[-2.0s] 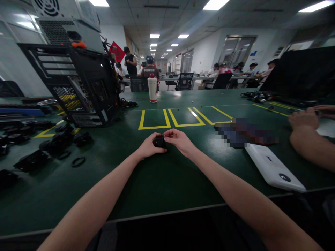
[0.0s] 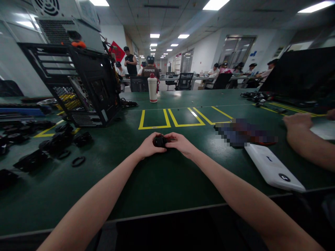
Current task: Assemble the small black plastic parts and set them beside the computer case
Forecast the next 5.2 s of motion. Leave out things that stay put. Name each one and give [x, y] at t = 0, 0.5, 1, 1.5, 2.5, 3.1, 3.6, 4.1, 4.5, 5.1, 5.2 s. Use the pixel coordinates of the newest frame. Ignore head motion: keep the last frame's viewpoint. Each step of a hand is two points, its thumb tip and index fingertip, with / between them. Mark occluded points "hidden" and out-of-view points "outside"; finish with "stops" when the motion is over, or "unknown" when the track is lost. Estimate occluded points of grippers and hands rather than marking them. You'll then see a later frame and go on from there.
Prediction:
round black plastic part: [159, 141] [161, 143] [165, 142] [172, 144] [88, 200] [88, 195] [88, 191] [167, 144] stops
black plastic ring nut: hidden [173, 144] [175, 144] [186, 145] hidden hidden hidden hidden hidden hidden hidden
left hand: [166, 150]/[164, 136] [166, 152]/[165, 138] [172, 152]/[170, 132] [176, 153]/[176, 139] [101, 200]/[108, 182] unknown
right hand: [166, 146]/[164, 138] [175, 141]/[174, 134] [179, 145]/[178, 135] [184, 148]/[183, 138] [92, 220]/[103, 201] unknown

